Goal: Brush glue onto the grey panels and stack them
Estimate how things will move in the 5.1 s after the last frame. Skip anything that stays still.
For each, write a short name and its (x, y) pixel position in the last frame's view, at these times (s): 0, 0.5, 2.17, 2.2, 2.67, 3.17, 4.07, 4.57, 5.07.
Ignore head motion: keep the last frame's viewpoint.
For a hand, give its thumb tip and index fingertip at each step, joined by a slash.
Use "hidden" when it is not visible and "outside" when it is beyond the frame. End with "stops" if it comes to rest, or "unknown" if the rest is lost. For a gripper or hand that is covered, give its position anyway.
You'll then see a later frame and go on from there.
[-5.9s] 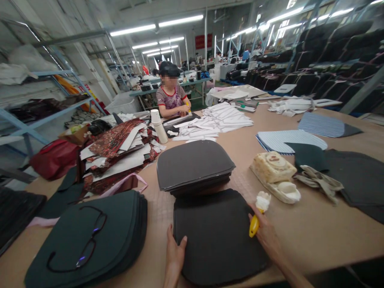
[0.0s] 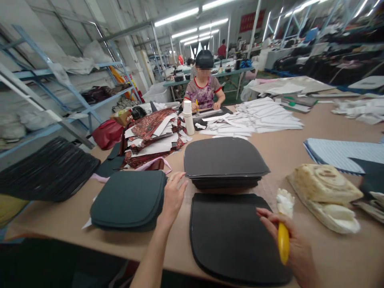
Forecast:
yellow-handled glue brush: (284, 226) (283, 243) (191, 219) (197, 221) (282, 232) (298, 233) (304, 237) hidden hidden
dark green fabric panel: (127, 197) (127, 197) (141, 218) (148, 219) (226, 223) (233, 225) (235, 228) (241, 202) (241, 202)
left hand: (184, 181)/(184, 175) (150, 216)/(147, 202) unknown
right hand: (263, 221)/(269, 223) (263, 241)/(265, 237) (182, 225)/(184, 219) (188, 227)/(190, 221) (271, 239)/(271, 232) (281, 233)/(284, 233) (286, 236)/(289, 235) unknown

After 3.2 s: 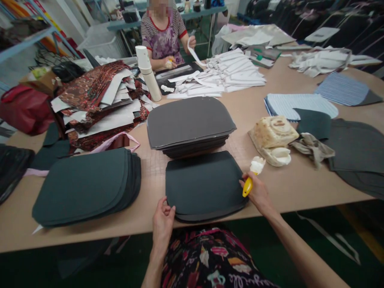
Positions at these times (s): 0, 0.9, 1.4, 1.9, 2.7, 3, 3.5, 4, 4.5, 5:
yellow-handled glue brush: (252, 178) (255, 179) hidden hidden (148, 123) (148, 97) (170, 84) (223, 75) (229, 91) (250, 139)
dark green fabric panel: (204, 184) (206, 186) (211, 163) stops
left hand: (176, 205)/(167, 197) (180, 212)/(167, 198) (178, 205)/(172, 193) (195, 148)/(190, 134) (198, 151)/(191, 136) (199, 152)/(192, 136) (200, 156)/(193, 137) (187, 152)/(190, 135) (184, 148)/(189, 133) (186, 145)/(188, 132)

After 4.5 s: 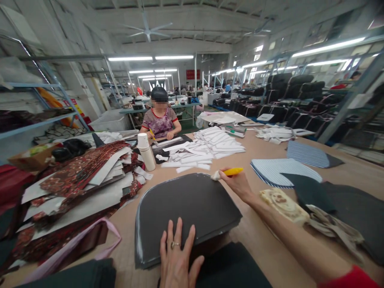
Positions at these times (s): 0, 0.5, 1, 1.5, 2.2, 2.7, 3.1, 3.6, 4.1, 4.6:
yellow-handled glue brush: (227, 174) (278, 256) (168, 243) (267, 206) (285, 195) (314, 200) outside outside outside outside
grey rounded panel: (183, 212) (183, 212) (183, 212) (183, 212) (191, 187) (207, 175) outside outside outside outside
left hand: (188, 252)/(194, 228) (192, 251)/(193, 228) (142, 231)/(146, 211) (158, 248)/(162, 219) (161, 219)/(166, 214) unknown
right hand: (219, 172)/(218, 175) (258, 242)/(252, 233) (156, 245)/(159, 245) (251, 205)/(259, 213) (271, 200)/(262, 186) (280, 207)/(279, 193) outside outside outside outside

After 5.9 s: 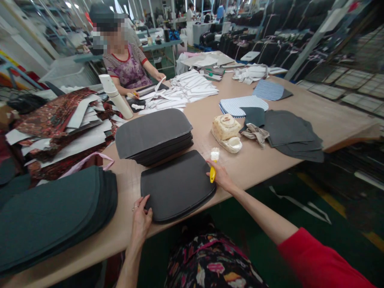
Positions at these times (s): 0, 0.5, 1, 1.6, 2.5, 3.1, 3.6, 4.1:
yellow-handled glue brush: (214, 166) (213, 165) (215, 166) (212, 174) (212, 183) (213, 178) stops
grey rounded panel: (178, 186) (176, 186) (180, 185) (179, 186) (172, 185) (180, 170) (182, 168) (179, 185)
left hand: (150, 208)/(150, 196) (149, 207)/(148, 196) (149, 211)/(150, 198) (148, 214)/(149, 197) (187, 163)/(189, 159) (189, 157)/(188, 160) (190, 157)/(189, 158) (185, 170)/(187, 162)
right hand: (208, 173)/(206, 162) (207, 173)/(205, 162) (208, 175)/(206, 165) (206, 180)/(203, 173) (206, 185)/(202, 178) (208, 182)/(203, 178) (207, 180)/(204, 178) (201, 183)/(198, 178)

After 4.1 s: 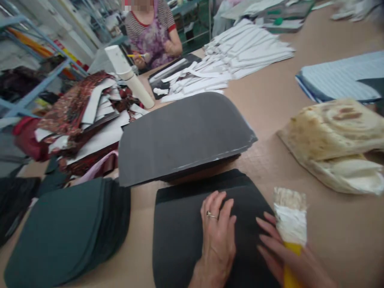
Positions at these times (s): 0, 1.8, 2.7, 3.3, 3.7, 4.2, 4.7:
yellow-handled glue brush: (292, 244) (273, 231) (263, 240) (219, 223) (248, 231) (254, 233) (255, 231)
grey rounded panel: (213, 244) (168, 251) (165, 266) outside outside outside outside
left hand: (226, 217)/(232, 202) (156, 238)/(157, 226) (155, 237)/(165, 215) (155, 234)/(167, 212) (150, 251)/(148, 232) outside outside
right hand: (258, 246)/(253, 236) (255, 241)/(254, 223) (248, 237)/(243, 226) (210, 226)/(209, 217) (238, 238)/(234, 224) (240, 242)/(237, 226) (242, 243)/(238, 224)

